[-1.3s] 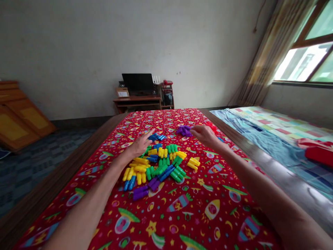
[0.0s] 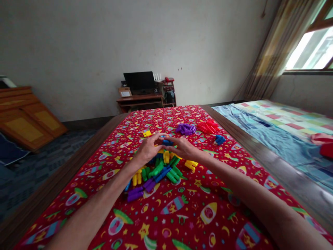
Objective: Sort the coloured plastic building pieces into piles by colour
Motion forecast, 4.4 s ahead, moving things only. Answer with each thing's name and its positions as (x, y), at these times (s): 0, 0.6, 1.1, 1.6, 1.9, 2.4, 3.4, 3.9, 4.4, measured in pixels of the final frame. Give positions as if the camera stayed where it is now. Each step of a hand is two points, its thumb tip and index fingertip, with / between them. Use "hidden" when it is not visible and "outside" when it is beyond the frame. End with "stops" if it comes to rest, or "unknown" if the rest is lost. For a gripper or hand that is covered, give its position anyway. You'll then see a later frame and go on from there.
blue building piece: (167, 142) (180, 138) (218, 142) hidden hidden hidden hidden hidden hidden
blue building piece: (160, 137) (160, 137) (161, 139) (175, 142) (200, 130) hidden hidden hidden hidden
blue building piece: (150, 160) (150, 160) (150, 160) (150, 160) (150, 160) (150, 160) (165, 151) (192, 136) hidden
left hand: (166, 145)/(166, 136) (170, 149)/(170, 145) (164, 140)/(166, 138) (176, 137)/(173, 131) (164, 148)/(164, 144) (151, 159)/(154, 154) (167, 155)/(167, 149) (162, 152)/(161, 149) (149, 150)/(151, 145)
right hand: (167, 146)/(166, 144) (181, 139)/(182, 141) (216, 136)/(217, 136) (175, 144)/(169, 143) (201, 128)/(199, 130) (224, 130)/(222, 132) (169, 153)/(169, 155) (195, 135)/(196, 139) (211, 130)/(215, 134)

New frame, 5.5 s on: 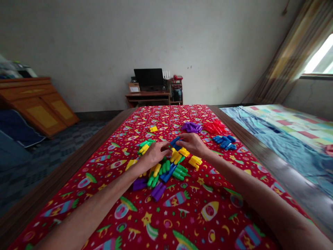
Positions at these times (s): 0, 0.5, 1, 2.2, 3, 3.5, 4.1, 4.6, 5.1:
blue building piece: (175, 143) (234, 138) (230, 141) hidden hidden hidden hidden hidden hidden
blue building piece: (168, 174) (168, 174) (168, 174) (172, 156) hidden hidden hidden hidden hidden
blue building piece: (132, 175) (132, 175) (131, 172) (158, 158) (163, 155) (197, 136) hidden hidden hidden
blue building piece: hidden hidden hidden hidden hidden hidden (144, 158) (143, 155) (166, 163)
left hand: (174, 150)/(173, 146) (160, 159)/(163, 154) (135, 175)/(140, 165) (162, 158)/(162, 157) (163, 157)/(162, 153) (159, 155)/(162, 151) (144, 146)/(148, 147) (147, 156)/(147, 151) (164, 160)/(163, 145)
right hand: (178, 141)/(176, 143) (233, 137)/(232, 140) (216, 137)/(214, 139) (174, 157)/(175, 158) (202, 130)/(204, 137) (197, 136)/(197, 139) (211, 146)/(210, 146) (214, 146)/(211, 144) (163, 169)/(156, 162)

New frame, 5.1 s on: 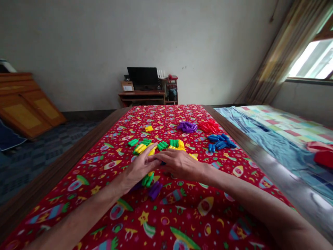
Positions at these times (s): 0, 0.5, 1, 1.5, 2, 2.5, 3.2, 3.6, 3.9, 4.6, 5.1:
blue building piece: (162, 162) (225, 129) hidden hidden hidden hidden hidden hidden hidden hidden hidden
yellow building piece: (149, 128) (149, 128) (149, 128) (149, 128) (149, 128) (149, 128) (149, 128) (149, 128) (148, 130) (148, 148) hidden
yellow building piece: (194, 156) (194, 156) (194, 156) (194, 156) (194, 156) (194, 156) (179, 163) (172, 166) stops
yellow building piece: (169, 156) (169, 156) (169, 156) (169, 156) (169, 156) (169, 156) (162, 157) (158, 157) (158, 157) (163, 164) (178, 146)
purple building piece: (155, 190) (155, 190) (155, 190) (155, 190) (155, 190) (155, 190) (155, 190) (155, 190) (155, 190) (157, 194) (151, 165)
purple building piece: (136, 186) (136, 186) (136, 186) (136, 186) (136, 186) (136, 186) (136, 186) (136, 186) (136, 186) (135, 196) hidden
left hand: (161, 159)/(159, 144) (135, 148)/(138, 143) (134, 149)/(140, 148) (134, 150)/(142, 151) (135, 151)/(143, 151) (136, 152)/(144, 152) (133, 146)/(137, 140) (127, 137)/(132, 134) (146, 124)/(148, 124) (154, 176)/(163, 161) (154, 164)/(159, 161)
right hand: (160, 168)/(152, 162) (225, 132)/(223, 133) (211, 135)/(212, 138) (211, 150)/(206, 148) (222, 135)/(219, 132) (218, 133)/(219, 135) unknown

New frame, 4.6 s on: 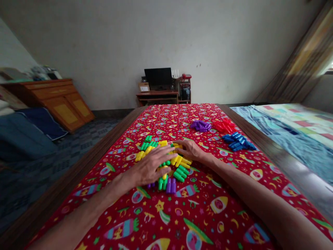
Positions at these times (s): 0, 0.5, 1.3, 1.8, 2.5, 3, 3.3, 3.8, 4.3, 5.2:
yellow building piece: (176, 159) (191, 144) (189, 144) (200, 136) (202, 139) hidden hidden hidden hidden hidden
yellow building piece: hidden hidden hidden (170, 143) (163, 141) (164, 139) (163, 141) (182, 141) (205, 139) hidden
yellow building piece: hidden hidden hidden hidden hidden hidden hidden hidden (169, 140) (201, 140)
purple building piece: (171, 185) (165, 159) (163, 158) stops
purple building piece: (151, 185) hidden hidden (146, 168) stops
left hand: (169, 169)/(177, 157) (168, 159)/(172, 157) (171, 151)/(179, 142) (172, 145)/(170, 141) (162, 144)/(166, 138) (163, 143)/(164, 137) (165, 143)/(162, 140) (173, 146)/(174, 142) (165, 144)/(169, 138) (165, 141)/(168, 135)
right hand: (176, 149)/(173, 144) (191, 139)/(188, 138) (189, 145)/(187, 144) (196, 134)/(197, 137) (206, 132)/(207, 135) (193, 137)/(196, 142) (186, 144)/(186, 148) (186, 142)/(185, 144) (212, 131)/(211, 133) (198, 141)/(198, 141)

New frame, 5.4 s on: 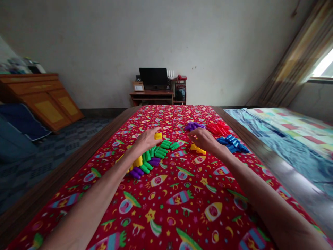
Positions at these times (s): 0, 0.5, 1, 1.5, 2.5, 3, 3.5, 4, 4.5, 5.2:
yellow building piece: (158, 136) (196, 140) (198, 142) hidden hidden hidden hidden hidden hidden hidden
yellow building piece: hidden hidden (148, 141) (164, 135) (191, 142) hidden hidden hidden hidden hidden
yellow building piece: hidden hidden hidden hidden (136, 150) (142, 148) (188, 134) (201, 141) hidden hidden
yellow building piece: hidden hidden hidden hidden hidden hidden hidden (141, 149) (170, 147) (193, 139)
left hand: (161, 139)/(161, 128) (174, 138)/(174, 132) (150, 141)/(152, 136) (166, 130)/(165, 130) (139, 155)/(142, 152) (145, 151)/(146, 147) (157, 149)/(159, 143) (142, 153)/(147, 143) (164, 150)/(166, 140) (133, 160)/(136, 157)
right hand: (190, 138)/(188, 139) (195, 137)/(193, 139) (209, 142)/(205, 144) (186, 138)/(181, 131) (192, 135)/(192, 140) (187, 137)/(188, 143) (191, 133)/(187, 133) (200, 132)/(197, 133) (173, 148)/(168, 142) (197, 133)/(190, 132)

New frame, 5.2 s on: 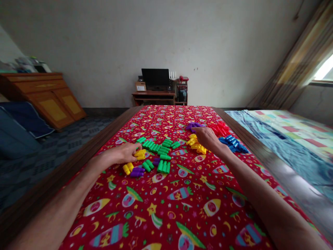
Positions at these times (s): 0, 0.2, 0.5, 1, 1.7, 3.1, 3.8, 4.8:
yellow building piece: (140, 154) (147, 149) (166, 150) (198, 138) hidden hidden hidden hidden
yellow building piece: (128, 168) (128, 168) (128, 169) (128, 170) (202, 159) (202, 159) (202, 159) hidden
purple building piece: (156, 162) (156, 162) (156, 162) (156, 162) (156, 162) (151, 161) (194, 120) (195, 125)
purple building piece: (137, 172) (137, 172) (137, 172) (137, 172) (137, 172) (137, 172) (143, 162) hidden
left hand: (135, 158)/(138, 154) (145, 152)/(143, 152) (165, 156)/(163, 154) (134, 164)/(137, 155) (161, 141)/(158, 136) (140, 168)/(142, 165) (150, 156)/(156, 153) (160, 145)/(161, 137)
right hand: (198, 133)/(191, 132) (184, 141)/(180, 144) (166, 155)/(161, 144) (195, 139)/(194, 135) (170, 151)/(163, 140) (157, 174)/(150, 168) (194, 119)/(195, 123) unknown

